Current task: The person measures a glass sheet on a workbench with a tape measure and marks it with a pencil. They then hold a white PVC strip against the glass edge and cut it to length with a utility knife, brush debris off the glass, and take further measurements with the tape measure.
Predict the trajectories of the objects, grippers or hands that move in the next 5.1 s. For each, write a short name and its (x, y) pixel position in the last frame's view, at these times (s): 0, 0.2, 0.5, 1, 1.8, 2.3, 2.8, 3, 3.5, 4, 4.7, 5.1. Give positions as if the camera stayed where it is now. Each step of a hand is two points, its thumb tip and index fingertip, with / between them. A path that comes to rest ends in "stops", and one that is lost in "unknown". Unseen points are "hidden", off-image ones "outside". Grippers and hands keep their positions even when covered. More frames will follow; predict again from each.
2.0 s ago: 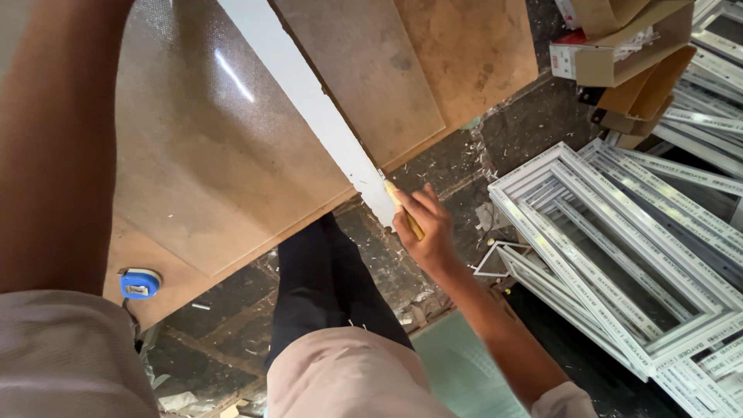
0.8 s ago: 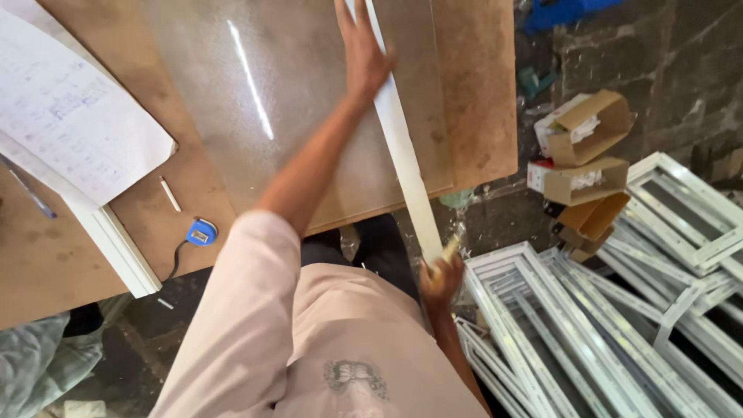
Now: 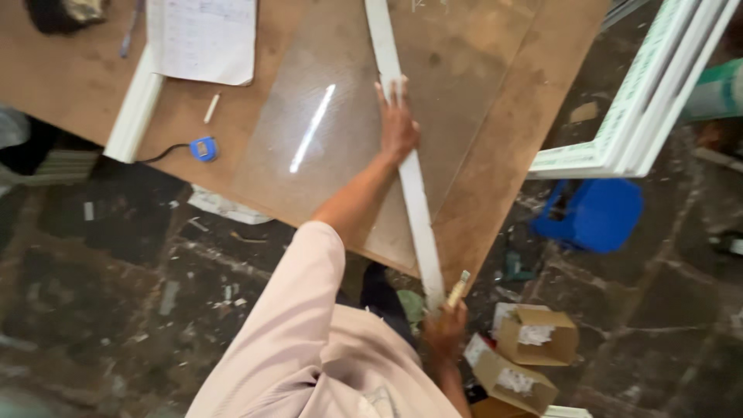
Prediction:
long chipped white straightedge: (402, 139) (388, 130) (308, 66) (240, 42) (223, 151) stops
yellow-handled glass cutter: (457, 291) (426, 255) (303, 163) (247, 99) (361, 165) (420, 211) (378, 211) (375, 208) (416, 220) (425, 221) stops
white mitred PVC strip: (136, 102) (136, 102) (136, 102) (132, 67) (336, 108) (381, 181) (335, 194) stops
left hand: (409, 118)/(402, 70) (392, 84)/(374, 42) (191, 112)/(160, 96) (121, 115)/(89, 100) (370, 222)/(346, 210) (401, 246)/(387, 242) (361, 209)/(312, 182) (361, 210)/(309, 184) stops
right hand: (425, 311)/(443, 304) (395, 274)/(411, 264) (281, 185)/(289, 167) (228, 110)/(237, 104) (329, 196)/(352, 183) (413, 232)/(416, 222) (382, 237)/(381, 228) (381, 235)/(378, 226) (416, 246)/(418, 235) stops

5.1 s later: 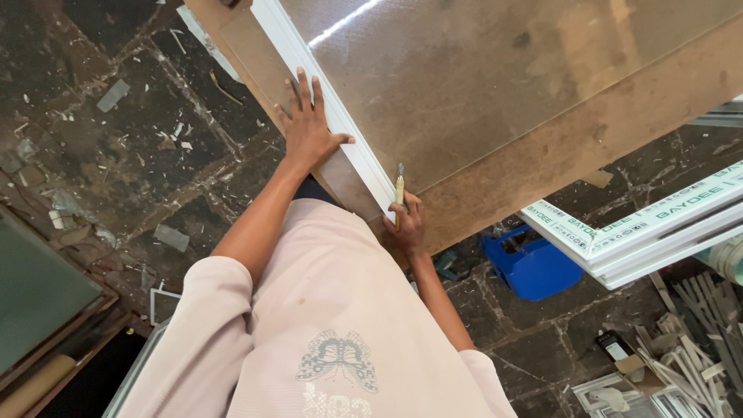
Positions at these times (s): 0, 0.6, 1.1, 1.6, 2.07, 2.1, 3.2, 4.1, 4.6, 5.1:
yellow-handled glass cutter: (399, 192) (399, 193) (399, 194) (353, 96) (314, 38) (314, 36) (320, 31) (312, 38) (321, 22) (324, 40)
left hand: (354, 143)/(312, 75) (358, 144)/(312, 75) (360, 143)/(311, 78) (362, 145)/(316, 82) (368, 149)/(322, 87) stops
right hand: (382, 212)/(390, 205) (383, 211)/(390, 204) (383, 211)/(392, 203) (354, 102)/(354, 85) (314, 40)/(315, 24) (312, 39)/(313, 23) (315, 34)/(316, 17) (307, 42)/(307, 27) (316, 24)/(318, 5) (322, 43)/(325, 27)

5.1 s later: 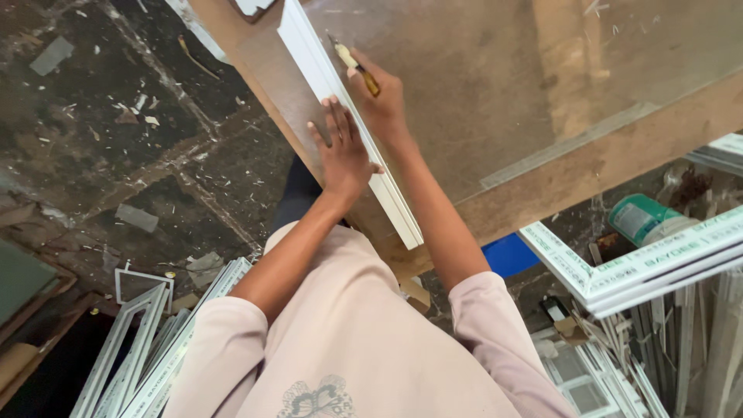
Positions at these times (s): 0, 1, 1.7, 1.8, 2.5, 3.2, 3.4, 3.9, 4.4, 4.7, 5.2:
yellow-handled glass cutter: (353, 64) (323, 42) (323, 42) (322, 41) (356, 115) (388, 158) (394, 165) (401, 188) (407, 201) stops
white mitred PVC strip: (351, 123) (346, 124) (348, 122) (347, 121) (343, 121) (366, 152) (366, 155) (370, 160) (371, 167) stops
left hand: (383, 171)/(342, 109) (384, 172)/(348, 112) (383, 174)/(346, 115) (383, 174)/(346, 116) (358, 141)/(345, 105) (384, 159)/(343, 102) (386, 161)/(345, 101) (386, 164)/(345, 101) (382, 164)/(344, 105) stops
right hand: (352, 69)/(353, 49) (318, 49)/(321, 25) (319, 46)/(318, 27) (319, 46)/(318, 26) (353, 123)/(355, 103) (388, 163)/(387, 147) (393, 168)/(392, 152) (400, 192)/(400, 177) (407, 206)/(406, 192) stops

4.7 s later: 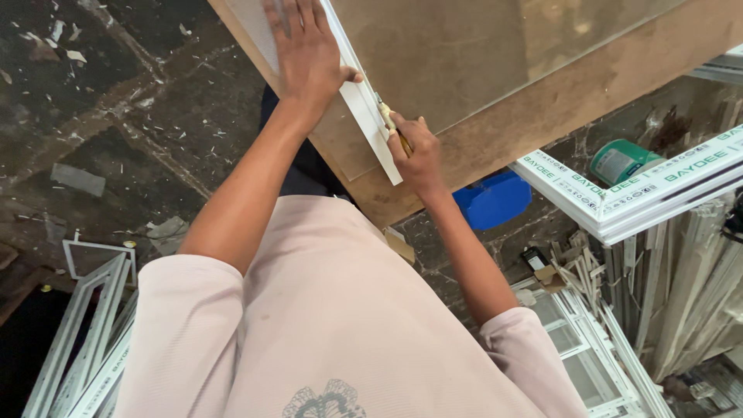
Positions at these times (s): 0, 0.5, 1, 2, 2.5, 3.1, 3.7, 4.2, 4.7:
yellow-handled glass cutter: (392, 125) (391, 127) (392, 129) (416, 207) (448, 187) (430, 107) (392, 118) (373, 142) (287, 194)
white mitred PVC strip: (349, 74) (383, 74) (405, 81) (453, 187) (569, 293) (538, 413) stops
large glass sheet: (464, 44) (464, 44) (464, 44) (464, 44) (426, 86) (468, 3) (449, 0) (436, 44) (364, 88)
left hand: (360, 79)/outside (358, 78)/outside (357, 77)/outside (337, 118)/(311, 60) (320, 90)/(305, 64) (351, 24)/outside (312, 46)/outside (292, 48)/outside (263, 93)/(270, 97)
right hand: (393, 132)/(391, 114) (392, 135)/(391, 116) (392, 139)/(391, 118) (385, 209)/(404, 206) (423, 181)/(440, 183) (402, 106)/(415, 105) (366, 117)/(381, 116) (351, 150)/(377, 141) (310, 198)/(298, 196)

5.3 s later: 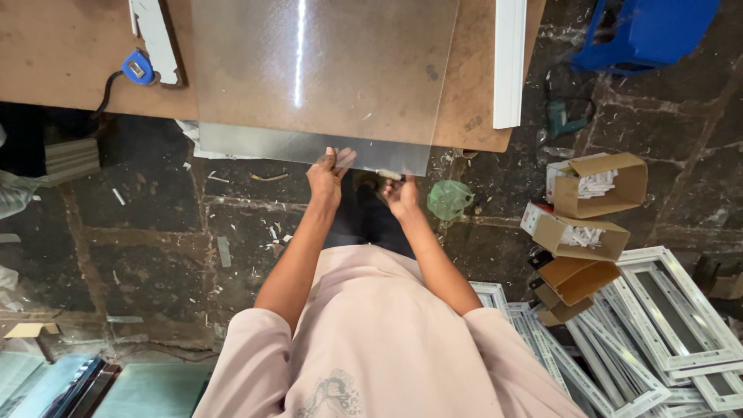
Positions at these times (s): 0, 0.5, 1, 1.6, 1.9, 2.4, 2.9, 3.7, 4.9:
yellow-handled glass cutter: (391, 175) (434, 171) (482, 76) stops
large glass sheet: (323, 75) (322, 64) (323, 17) (317, 8) outside outside (289, 8) (294, 40) outside
narrow glass offcut: hidden hidden hidden hidden (420, 26) (433, 10) (428, 16) (426, 48) outside
left hand: (330, 137)/(342, 139) (317, 142)/(336, 144) (268, 130)/(306, 127) (263, 137)/(302, 140) (261, 139)/(298, 143) (253, 139)/(291, 142) (268, 142)/(306, 145) (249, 154)/(259, 151) (338, 88)/(335, 71)
right hand: (410, 148)/(390, 160) (439, 166)/(427, 159) (459, 131)/(478, 116) (438, 119)/(427, 150) (438, 119)/(425, 153) (452, 118)/(441, 149) (435, 157)/(427, 179) (352, 163)/(346, 164) (420, 138)/(424, 131)

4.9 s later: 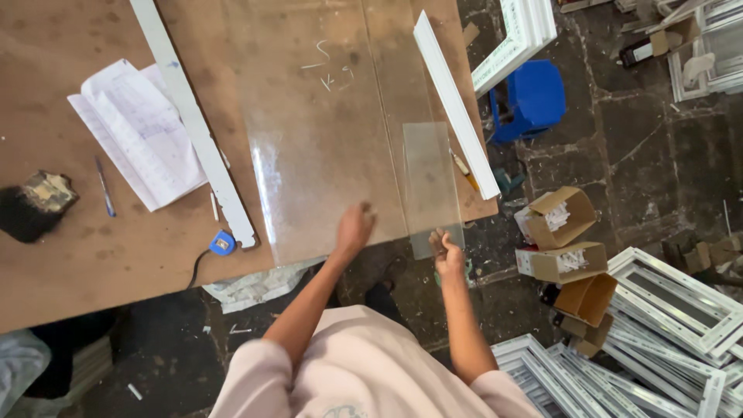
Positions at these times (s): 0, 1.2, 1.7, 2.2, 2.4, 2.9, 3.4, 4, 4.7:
large glass sheet: (319, 104) (308, 102) (307, 91) stops
narrow glass offcut: (412, 110) (395, 86) stops
worn black-bristled brush: (37, 206) (37, 206) (37, 206) (37, 206) (37, 206) (37, 206) (37, 206) (40, 200) (305, 203)
left hand: (377, 207)/(369, 197) (310, 208)/(283, 181) (303, 221)/(280, 195) (301, 219)/(280, 196) (301, 218)/(280, 194) (305, 218)/(282, 192) (304, 210)/(282, 185) (81, 214)/(24, 178) (303, 208)/(308, 198)
right hand: (443, 222)/(442, 216) (353, 218)/(361, 191) (472, 175)/(495, 166) (487, 182)/(502, 170) (494, 175)/(509, 171) (480, 156)/(491, 154) (400, 168)/(410, 153) (364, 256)/(366, 243) (316, 198)/(312, 179)

